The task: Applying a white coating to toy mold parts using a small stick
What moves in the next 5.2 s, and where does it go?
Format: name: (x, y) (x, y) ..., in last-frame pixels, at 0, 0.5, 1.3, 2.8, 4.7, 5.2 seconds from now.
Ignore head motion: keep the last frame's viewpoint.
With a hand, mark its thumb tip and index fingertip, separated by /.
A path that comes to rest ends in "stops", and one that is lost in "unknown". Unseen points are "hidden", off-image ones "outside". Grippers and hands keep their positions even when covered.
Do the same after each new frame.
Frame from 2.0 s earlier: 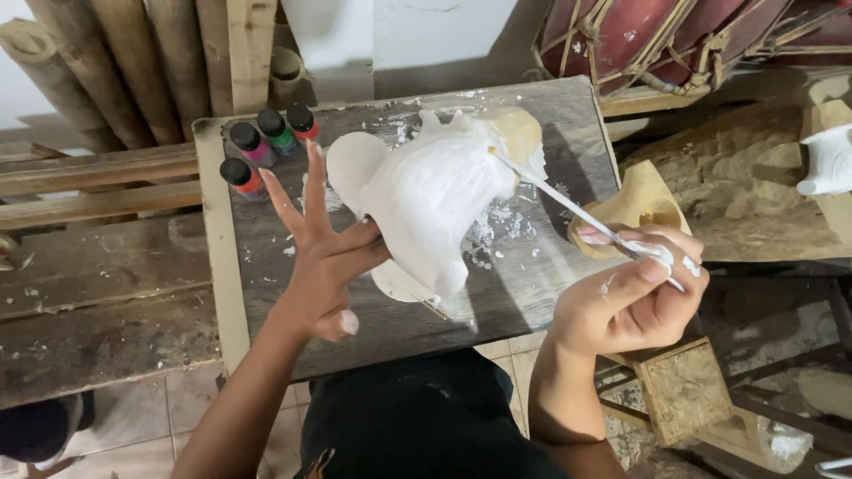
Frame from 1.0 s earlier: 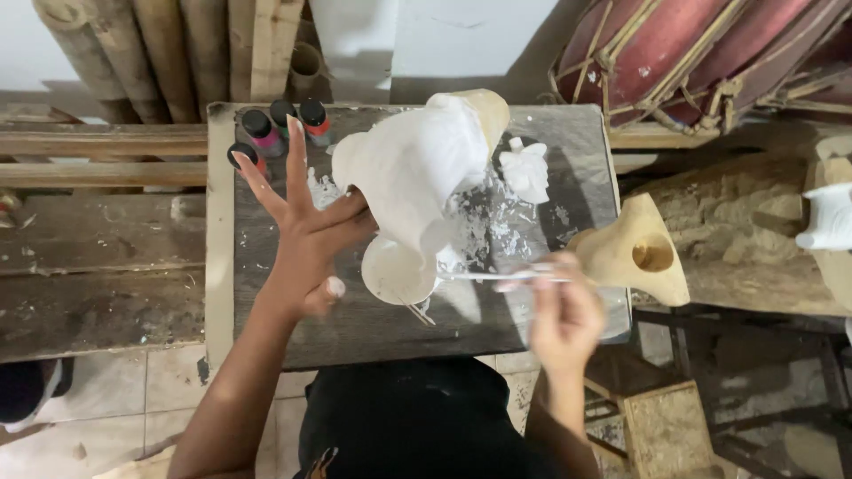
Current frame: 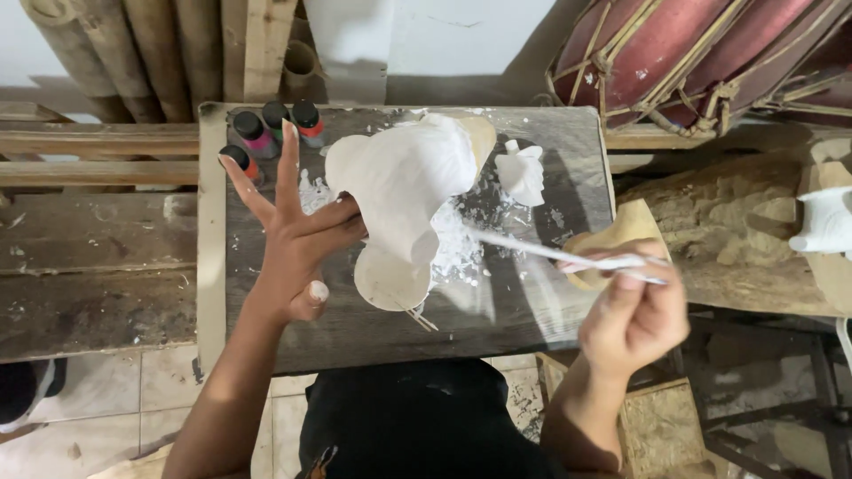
white-coated wooden puppet torso: (415, 180) (422, 198) (422, 202) (425, 213) hidden hidden
thin white-coated brush stick: (559, 255) (569, 206) (562, 226) (579, 241) (755, 337) (778, 366)
left hand: (326, 286)/(375, 242) (336, 312)/(391, 243) (324, 325)/(384, 253) (334, 345)/(388, 262) unknown
right hand: (623, 274)/(614, 262) (629, 243)/(616, 234) (610, 265)/(604, 250) (639, 284)/(635, 274) (828, 362)/(797, 360) (845, 395)/(828, 390)

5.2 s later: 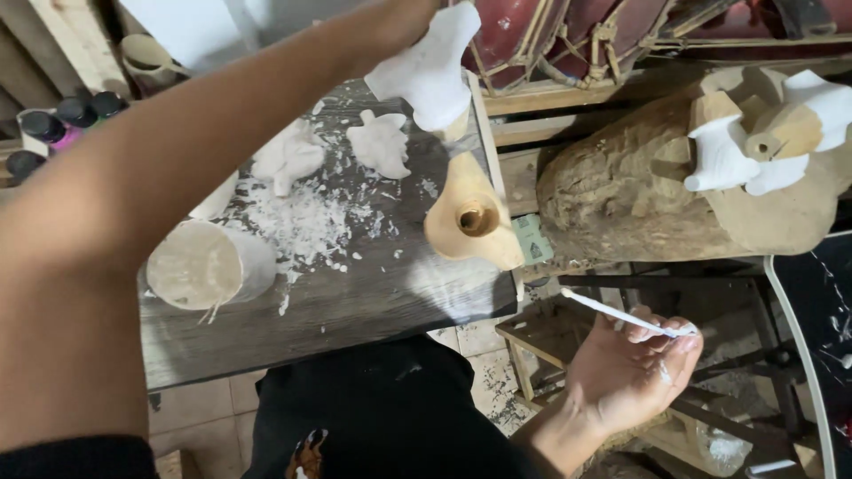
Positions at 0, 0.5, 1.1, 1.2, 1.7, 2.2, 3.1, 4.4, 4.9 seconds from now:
white-coated wooden puppet torso: hidden (455, 88) (446, 114) (445, 119) (445, 126) (443, 115) (445, 107) stops
thin white-coated brush stick: (623, 315) (615, 310) (617, 308) (619, 307) (613, 305) (610, 297) (554, 263) (480, 280) (472, 289)
right hand: (684, 339)/(669, 336) (676, 330)/(666, 324) (680, 327)/(670, 322) (680, 325)/(672, 320) (680, 319)/(665, 317) (675, 310)/(658, 310) (618, 257)/(606, 259) (539, 276)/(521, 286) (534, 290)/(518, 293)

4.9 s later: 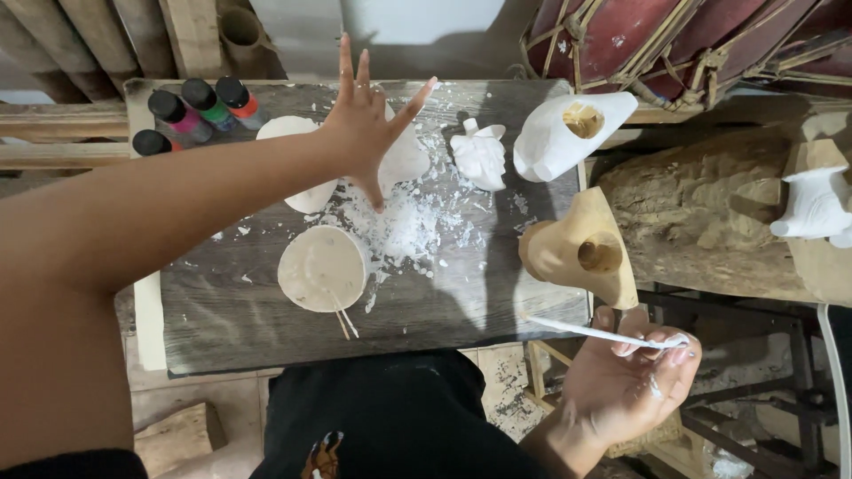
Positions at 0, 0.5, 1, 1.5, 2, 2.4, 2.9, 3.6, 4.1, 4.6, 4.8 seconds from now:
thin white-coated brush stick: (606, 334) (605, 333) (619, 335) (588, 297) (411, 285) (340, 269) (346, 264) (357, 258) (487, 260) (461, 187) (452, 199)
white carved puppet head with pointed crown: (403, 154) (401, 149) (420, 129) (374, 170) (272, 160) (259, 157) (225, 190) (260, 182) (292, 161) (301, 166) (295, 162)
left hand: (384, 216)/(434, 91) (383, 212)/(432, 86) (412, 207)/(436, 39) (380, 289)/(289, 96) (323, 266)/(135, 118) (318, 251)/(136, 107) (283, 291)/(113, 146) (308, 281)/(172, 124) (333, 260)/(211, 103) (338, 265)/(225, 109) (332, 266)/(222, 107)
right hand: (680, 350)/(658, 347) (680, 349)/(654, 349) (691, 350)/(665, 352) (671, 319)/(656, 315) (448, 296)/(432, 286) (337, 277)/(337, 267) (360, 282)/(342, 266) (366, 277)/(348, 263) (560, 277)/(549, 265) (531, 210)/(526, 206) (527, 215)/(521, 209)

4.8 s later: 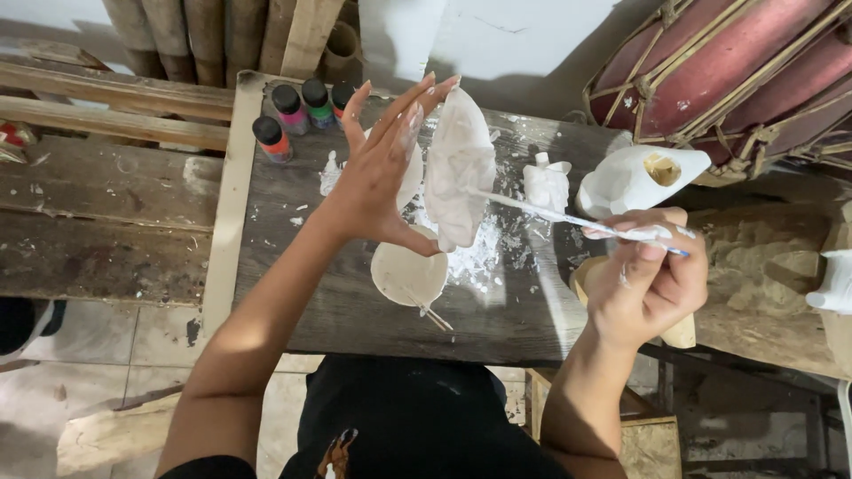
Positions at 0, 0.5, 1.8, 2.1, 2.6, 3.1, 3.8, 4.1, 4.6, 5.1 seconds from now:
thin white-coated brush stick: (575, 221) (575, 212) (565, 227) (555, 226) (576, 243) (583, 270) (576, 301) (567, 302) (545, 287) (550, 285)
left hand: (447, 264)/(418, 114) (455, 259)/(420, 109) (442, 261)/(409, 109) (441, 262)/(409, 115) (437, 261)/(400, 112) (437, 265)/(401, 112) (441, 267)/(393, 112) (446, 265)/(393, 108) (451, 261)/(380, 93) (452, 270)/(389, 94)
right hand: (655, 243)/(638, 239) (651, 248)/(626, 229) (636, 268)/(627, 249) (629, 270)/(622, 253) (649, 289)/(633, 270) (666, 309)/(646, 289) (665, 342)/(633, 318) (643, 341)/(618, 316) (607, 312)/(585, 293) (611, 312)/(588, 291)

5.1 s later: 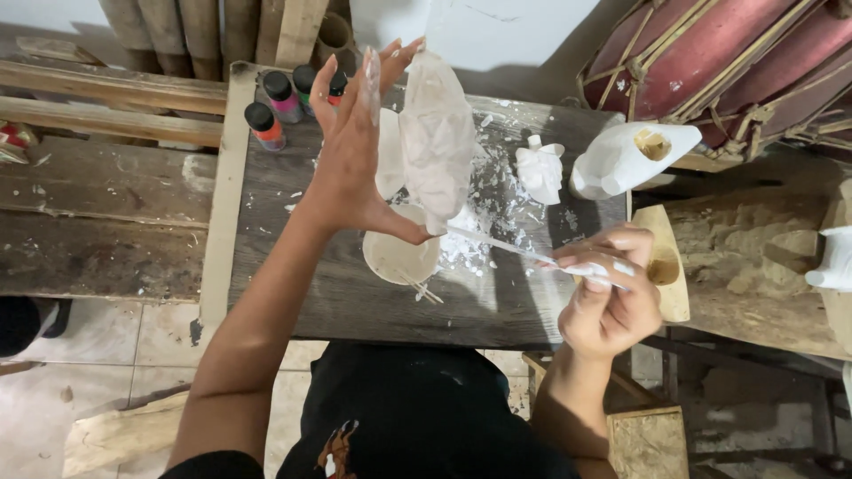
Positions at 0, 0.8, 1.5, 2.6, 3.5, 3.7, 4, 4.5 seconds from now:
thin white-coated brush stick: (535, 255) (541, 248) (523, 241) (419, 250) (552, 219) (556, 227) (557, 238) (570, 249)
white carved puppet head with pointed crown: (437, 140) (435, 138) (407, 120) (383, 124) (410, 152) (412, 155) (418, 164) (428, 168)
left hand: (440, 247)/(369, 65) (444, 247)/(360, 55) (415, 234)/(321, 58) (383, 230)/(303, 63) (420, 250)/(351, 95) (415, 258)/(351, 101) (417, 265)/(359, 114) (426, 269)/(386, 130)
right hand: (595, 278)/(574, 261) (622, 286)/(596, 267) (572, 255)/(558, 247) (439, 259)/(432, 251) (629, 247)/(622, 238) (634, 251)/(622, 243) (632, 257)/(619, 249) (652, 263)/(635, 256)

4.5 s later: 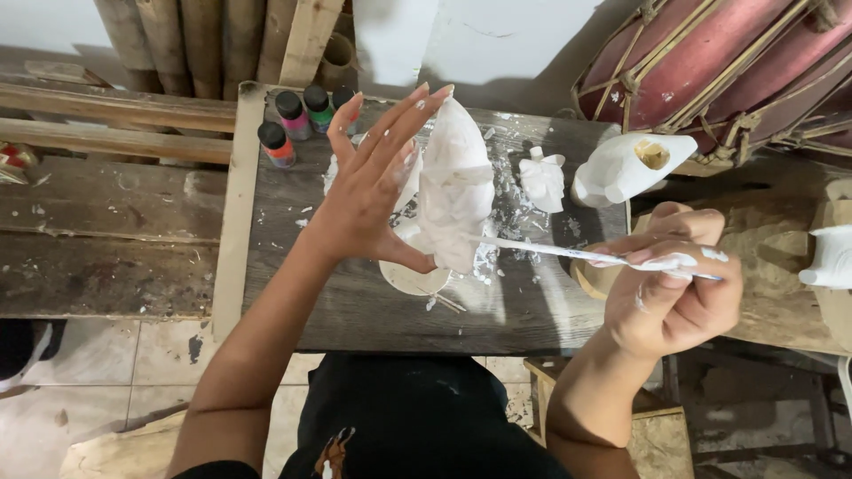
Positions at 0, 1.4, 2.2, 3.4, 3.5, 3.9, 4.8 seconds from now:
thin white-coated brush stick: (592, 257) (607, 227) (636, 220) (441, 253) (428, 252) (464, 244) (587, 217)
white carved puppet head with pointed crown: (455, 184) (494, 181) (497, 179) (402, 156) (404, 159) (409, 163) (434, 190)
left hand: (450, 279)/(420, 150) (473, 275)/(469, 145) (484, 263)/(488, 171) (423, 247)/(311, 99) (427, 248)/(321, 112) (433, 255)/(339, 100) (439, 277)/(373, 126)
right hand: (675, 268)/(655, 261) (700, 257)/(665, 248) (724, 243)/(710, 228) (444, 258)/(435, 258) (430, 261)/(425, 262) (423, 277)/(426, 274) (669, 223)/(653, 221)

